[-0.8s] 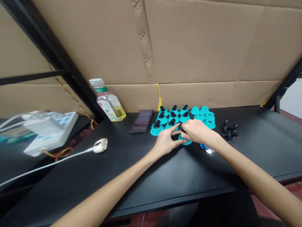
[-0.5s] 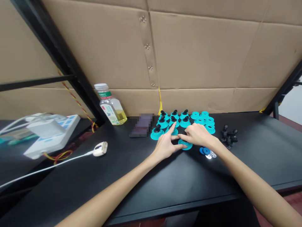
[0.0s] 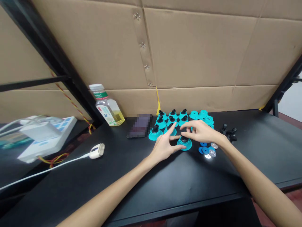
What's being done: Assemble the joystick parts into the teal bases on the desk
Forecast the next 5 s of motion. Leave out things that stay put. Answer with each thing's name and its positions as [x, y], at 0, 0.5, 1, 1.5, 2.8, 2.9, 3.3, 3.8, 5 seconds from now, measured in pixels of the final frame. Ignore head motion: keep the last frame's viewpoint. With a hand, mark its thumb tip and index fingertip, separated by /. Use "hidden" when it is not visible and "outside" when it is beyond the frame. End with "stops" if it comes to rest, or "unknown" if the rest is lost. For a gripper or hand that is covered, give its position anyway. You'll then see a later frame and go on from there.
left hand: [185, 146]/[175, 121] [186, 147]/[177, 122] [185, 146]/[178, 122] [185, 146]/[179, 123] [185, 147]/[179, 125] stops
right hand: [182, 133]/[181, 132] [183, 135]/[190, 135] [182, 133]/[195, 138] [184, 140]/[183, 140] [184, 137]/[193, 141] [180, 137]/[195, 142] [188, 140]/[183, 139] [181, 135]/[186, 138] [185, 141]/[185, 140]

